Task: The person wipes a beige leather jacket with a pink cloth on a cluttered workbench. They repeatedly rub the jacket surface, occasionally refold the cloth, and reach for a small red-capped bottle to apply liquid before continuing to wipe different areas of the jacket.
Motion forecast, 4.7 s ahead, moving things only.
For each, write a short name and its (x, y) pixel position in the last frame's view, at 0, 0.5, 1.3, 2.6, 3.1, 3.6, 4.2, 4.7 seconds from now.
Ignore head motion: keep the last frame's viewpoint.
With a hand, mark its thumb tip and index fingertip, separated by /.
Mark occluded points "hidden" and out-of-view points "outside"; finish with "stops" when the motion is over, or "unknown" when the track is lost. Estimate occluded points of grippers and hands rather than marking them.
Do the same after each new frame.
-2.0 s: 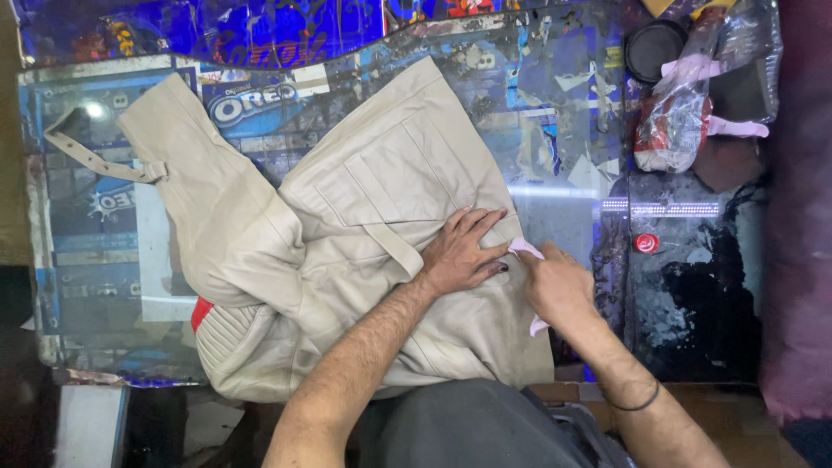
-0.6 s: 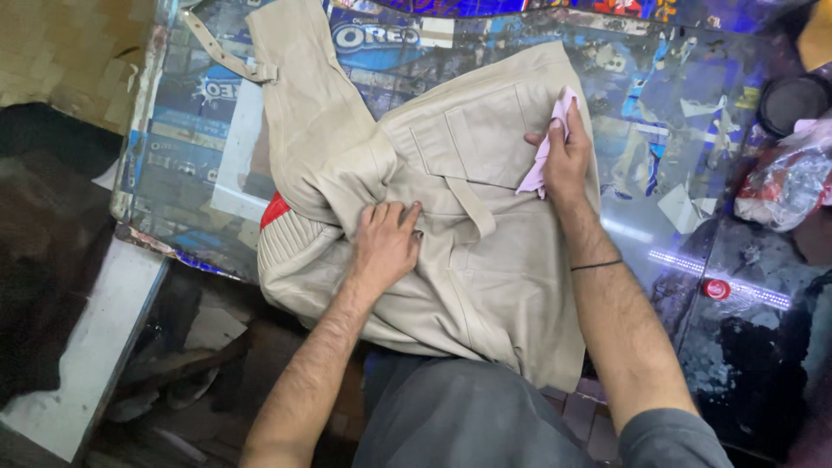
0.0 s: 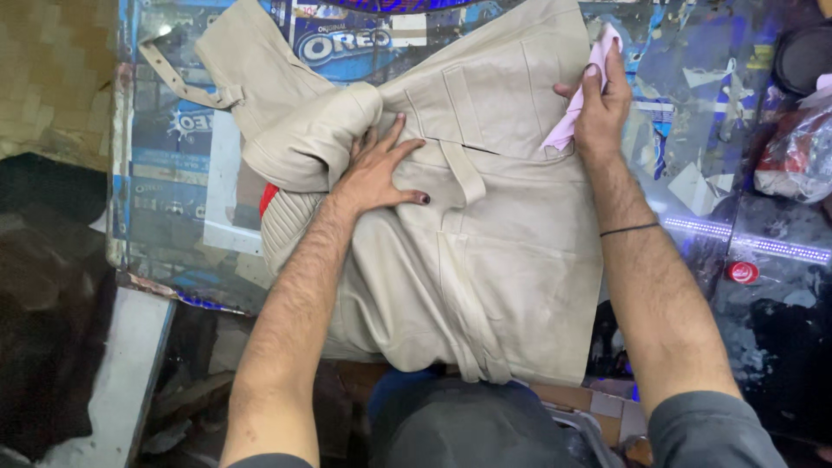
beige leather jacket: (429, 202) (432, 207) (419, 217) stops
pink wiping cloth: (584, 88) (601, 112) (598, 383) (702, 269) (651, 321) (625, 365) (564, 337) (560, 342)
left hand: (423, 202)/(421, 144) (403, 237)/(436, 152) (486, 289)/(510, 268) (502, 330)/(514, 309) (503, 332)/(514, 312) (511, 332)/(512, 314) (538, 357)/(566, 289) (539, 364)/(566, 290)
right hand: (593, 56)/(614, 17) (612, 76)/(629, 37) (600, 379)/(620, 357) (670, 277)/(704, 259) (624, 323)/(650, 313) (621, 369)/(638, 352) (550, 364)/(558, 338) (556, 361)/(555, 334)

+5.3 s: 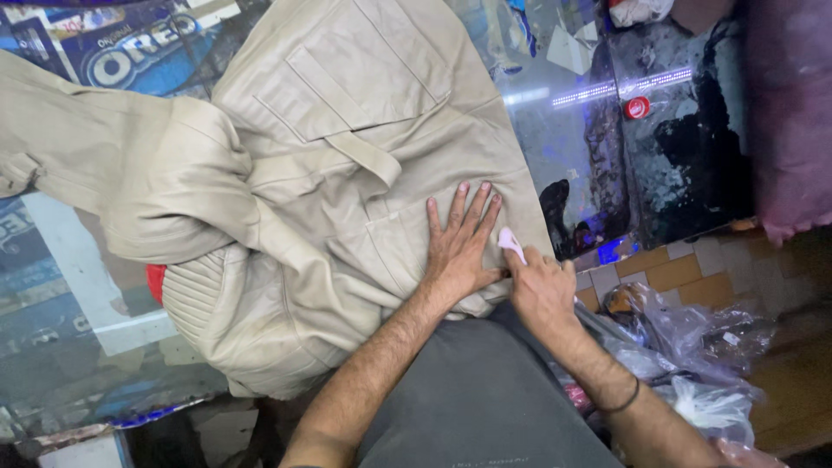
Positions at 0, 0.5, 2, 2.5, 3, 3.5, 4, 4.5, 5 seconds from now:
pink wiping cloth: (510, 243) (508, 219) (513, 261) (510, 222) (503, 241) (481, 256) (470, 257) (516, 227) (567, 194)
clear plastic bottle with red label: (640, 10) (640, 10) (640, 10) (640, 10) (640, 10) outside outside (549, 32) (529, 44)
left hand: (504, 277)/(496, 198) (505, 272)/(495, 194) (500, 274)/(491, 194) (491, 277)/(480, 193) (466, 209)/(473, 174) outside outside (532, 44)/(525, 6) (515, 66)/(495, 35)
right hand: (515, 265)/(505, 239) (514, 257)/(505, 233) (521, 286)/(507, 261) (523, 241)/(507, 227) (502, 259)/(495, 244) (484, 273)/(478, 255) (472, 277)/(469, 261) (471, 248)/(462, 228) unknown

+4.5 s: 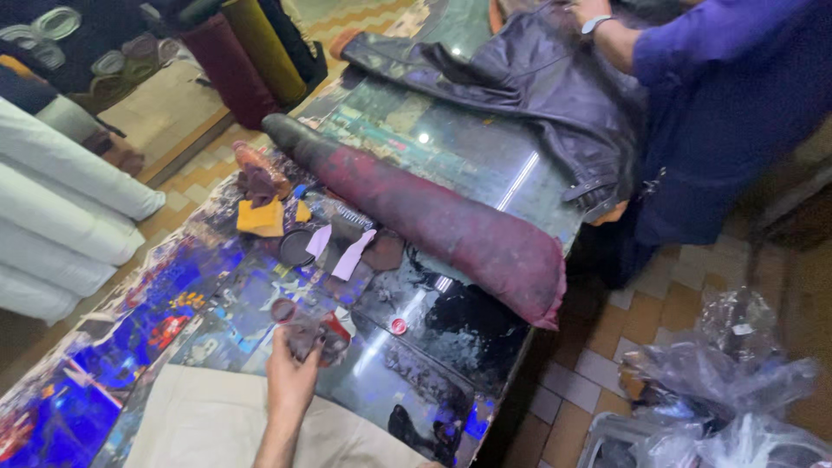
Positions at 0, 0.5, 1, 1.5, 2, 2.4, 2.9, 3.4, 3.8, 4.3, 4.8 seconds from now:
pink wiping cloth: (416, 451) (426, 394) (436, 343) (437, 332) (413, 321) (406, 374) (411, 398) (408, 402) stops
clear plastic bottle with red label: (313, 334) (311, 345) (297, 356) (295, 366) (298, 373) (288, 370) (309, 346) (320, 335) stops
left hand: (317, 339)/(297, 327) (320, 356)/(296, 350) (305, 364)/(283, 357) (303, 375)/(281, 362) (305, 381)/(283, 371) (299, 372)/(278, 369) (290, 370)/(297, 334) (305, 343)/(314, 319) stops

